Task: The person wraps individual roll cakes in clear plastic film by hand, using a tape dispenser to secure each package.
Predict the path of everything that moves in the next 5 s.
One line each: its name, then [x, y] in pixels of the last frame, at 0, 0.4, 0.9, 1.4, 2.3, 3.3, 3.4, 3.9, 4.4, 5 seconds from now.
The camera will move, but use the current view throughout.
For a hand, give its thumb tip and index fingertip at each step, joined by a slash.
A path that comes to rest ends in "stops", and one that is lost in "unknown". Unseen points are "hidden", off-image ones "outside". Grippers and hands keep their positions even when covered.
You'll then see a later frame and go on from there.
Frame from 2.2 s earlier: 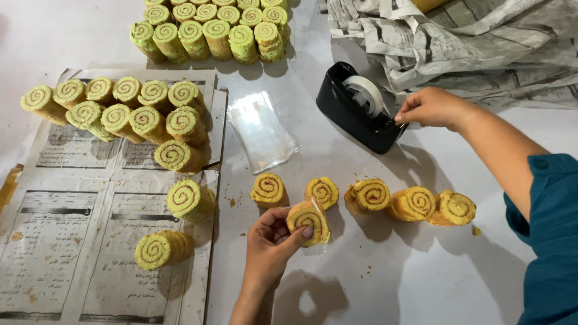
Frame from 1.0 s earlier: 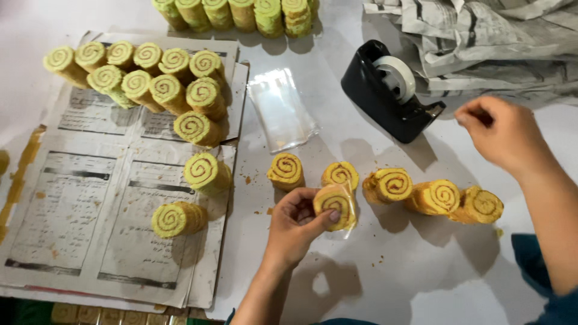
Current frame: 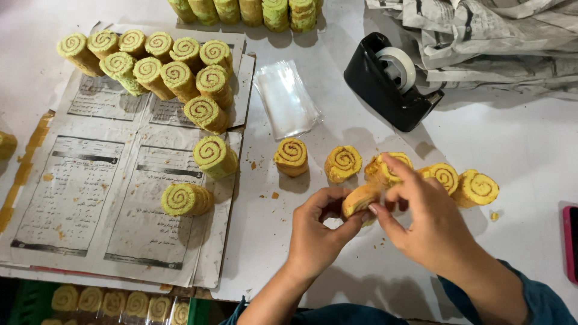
yellow roll cake slice in clear film: [361, 202] [388, 218] [503, 195] [505, 192] [497, 195] [497, 195] [497, 195] [497, 195] hidden hidden
clear plastic film sheet: hidden hidden hidden hidden [287, 92] [317, 226] [314, 233] [282, 217] [250, 220] [249, 224]
left hand: [363, 216]/[354, 198] [392, 229]/[381, 208] [427, 242]/[425, 225] [304, 204]/[305, 190] [293, 118]/[288, 105] [311, 215]/[319, 184] [307, 225]/[311, 184] [233, 203]/[271, 170] [199, 208]/[231, 175] [201, 209]/[234, 178]
right hand: [375, 210]/[382, 158] [401, 231]/[397, 213] [517, 198]/[517, 193] [516, 203]/[524, 190] [415, 224]/[411, 211] [297, 257]/[308, 200] [294, 266]/[299, 207] [260, 284]/[252, 215] [294, 173]/[286, 138] [286, 169]/[295, 127]

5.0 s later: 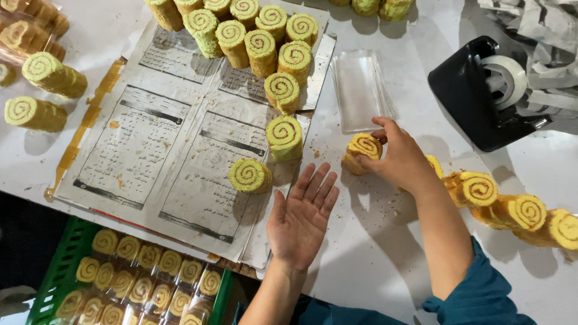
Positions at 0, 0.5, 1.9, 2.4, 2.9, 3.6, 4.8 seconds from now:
yellow roll cake slice: [365, 146] [385, 124] [356, 190] [347, 184] [355, 186] [360, 191] [373, 200]
clear plastic film sheet: [303, 212] [303, 210] [342, 210] [353, 183] [353, 185] [360, 190] [367, 198]
left hand: [275, 190]/[312, 165] [274, 189]/[313, 163] [317, 192]/[354, 172] [349, 188]/[343, 167] [354, 187]/[348, 167] [369, 191]/[359, 182] [381, 223]/[375, 195]
right hand: [359, 165]/[375, 123] [381, 143]/[399, 104] [343, 240]/[357, 231] [369, 193]/[380, 193] [365, 195]/[369, 181] [403, 183]/[403, 172] [393, 226]/[383, 208]

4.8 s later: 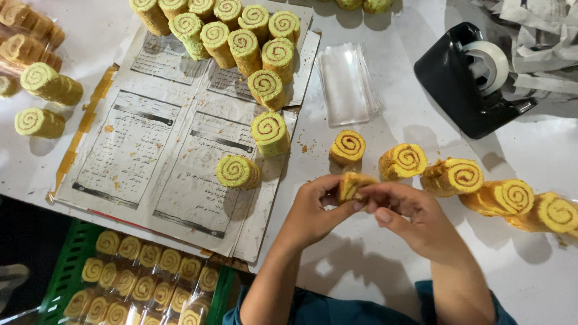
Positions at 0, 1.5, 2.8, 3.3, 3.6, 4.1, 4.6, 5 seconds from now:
yellow roll cake slice: [356, 188] [384, 196] [408, 162] [410, 167] [409, 168] [417, 174] [426, 183] [429, 191]
clear plastic film sheet: [356, 188] [389, 195] [413, 164] [415, 168] [414, 169] [421, 175] [428, 183] [429, 191]
left hand: [363, 209]/[358, 183] [386, 199]/[376, 186] [391, 169]/[387, 157] [391, 173]/[386, 165] [390, 174]/[384, 169] [402, 181]/[396, 166] [418, 191]/[409, 176] [422, 204]/[416, 186]
right hand: [375, 211]/[366, 196] [397, 200]/[404, 185] [509, 103]/[512, 105] [525, 119]/[523, 118] [520, 121]/[520, 121] [525, 120]/[525, 122] [484, 219]/[499, 163] [434, 212]/[449, 159]

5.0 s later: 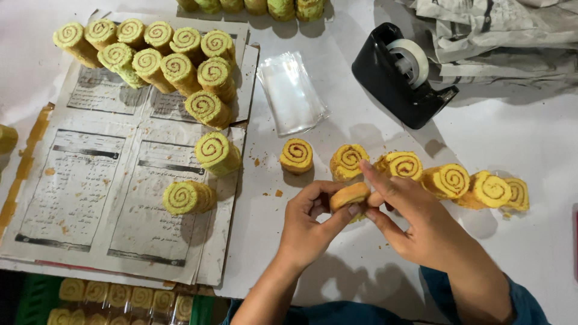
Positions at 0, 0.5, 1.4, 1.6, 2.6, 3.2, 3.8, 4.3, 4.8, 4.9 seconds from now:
yellow roll cake slice: [350, 199] [351, 200] [553, 204] [541, 195] [512, 192] [512, 192] hidden hidden hidden hidden
yellow roll cake slice: [297, 152] [297, 152] [297, 152] [297, 152] [297, 152] [297, 152] [297, 152] [292, 152] [301, 131] [303, 131]
clear plastic film sheet: [350, 199] [351, 200] [549, 205] [541, 195] [512, 192] [512, 192] hidden hidden hidden hidden
clear plastic film sheet: hidden hidden hidden hidden [289, 83] [280, 83] [240, 208] stops
left hand: [356, 208]/[349, 191] [355, 207]/[346, 193] [410, 223]/[406, 200] [416, 223]/[417, 206] [307, 109]/[297, 84] [280, 62]/[291, 55] [219, 188]/[240, 162] stops
right hand: [369, 214]/[366, 165] [367, 209]/[388, 149] [553, 216]/[565, 207] [551, 200]/[555, 196] [435, 212]/[448, 194] [438, 205]/[439, 190] [293, 177]/[299, 139] [285, 171]/[294, 129] [297, 151]/[313, 108] [302, 154]/[316, 105]

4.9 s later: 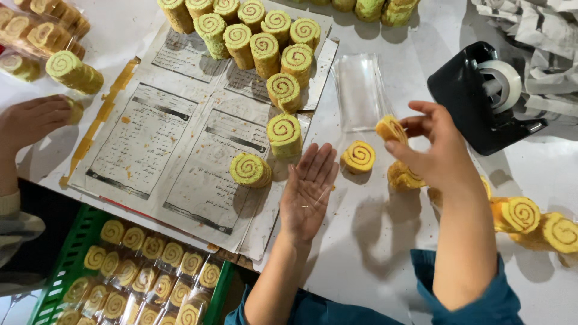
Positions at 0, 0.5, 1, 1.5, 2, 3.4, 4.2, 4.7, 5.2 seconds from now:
yellow roll cake slice: [391, 130] [344, 170] [337, 174] [338, 171] [336, 172] [354, 178] [371, 212] [394, 184] [389, 192]
clear plastic film sheet: [307, 190] [324, 197] [326, 197] [338, 180] [353, 168] [354, 178] [378, 207] [394, 189] [391, 190]
left hand: [290, 166]/[315, 145] [303, 172]/[333, 148] [310, 175]/[328, 153] [329, 178]/[327, 155] [332, 175]/[325, 154] [361, 185]/[350, 176] [368, 225]/[374, 182] [389, 200]/[379, 180] [391, 194]/[378, 182]
right hand: [386, 152]/[409, 107] [327, 189]/[371, 143] [325, 230]/[350, 203] [345, 181]/[352, 185] [344, 187]/[356, 170] [366, 181]/[370, 191] [390, 221]/[381, 179] [399, 195]/[409, 176] [401, 200]/[410, 184]

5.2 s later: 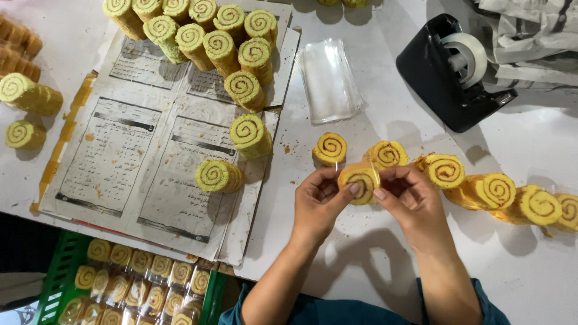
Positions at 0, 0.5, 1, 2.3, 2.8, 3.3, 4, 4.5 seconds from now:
yellow roll cake slice: [359, 183] [362, 179] [374, 175] [376, 174] [375, 177] [369, 186] [367, 188] [428, 223]
clear plastic film sheet: [361, 181] [364, 180] [377, 177] [380, 177] [378, 179] [369, 186] [367, 188] [428, 223]
left hand: [361, 186]/[349, 174] [357, 179]/[349, 170] [367, 175]/[360, 165] [370, 173]/[360, 163] [373, 181]/[364, 169] [367, 193]/[358, 181] [366, 197]/[356, 181] [420, 223]/[413, 206]
right hand: [372, 191]/[380, 174] [479, 147]/[483, 142] [490, 94]/[492, 96] [490, 118]/[493, 114] [479, 177]/[476, 156] [392, 200]/[386, 151] [385, 197]/[407, 136] [448, 235]/[448, 220]

